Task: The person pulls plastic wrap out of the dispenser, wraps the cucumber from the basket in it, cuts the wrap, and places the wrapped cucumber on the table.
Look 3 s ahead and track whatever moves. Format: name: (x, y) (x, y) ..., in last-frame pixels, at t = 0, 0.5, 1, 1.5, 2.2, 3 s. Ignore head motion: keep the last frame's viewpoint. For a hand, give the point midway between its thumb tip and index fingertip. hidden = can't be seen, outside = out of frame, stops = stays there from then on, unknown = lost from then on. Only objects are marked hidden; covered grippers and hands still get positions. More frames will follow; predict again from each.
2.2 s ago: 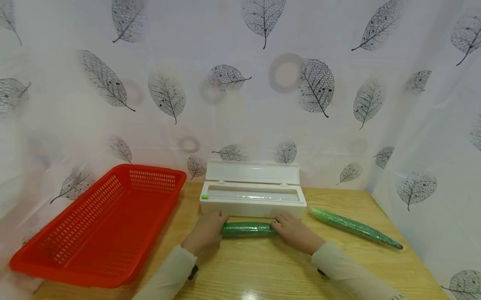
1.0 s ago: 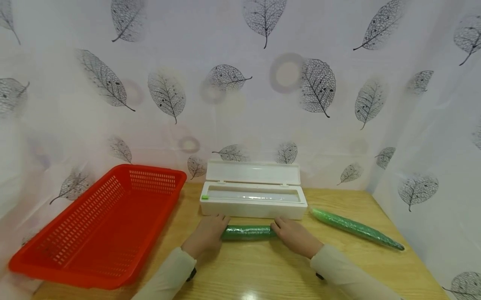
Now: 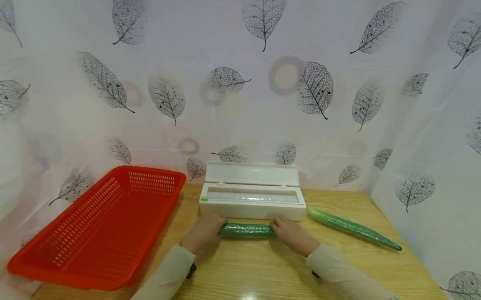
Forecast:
left hand: (221, 233) (220, 235) (225, 232) (231, 231) (229, 228) (228, 226)

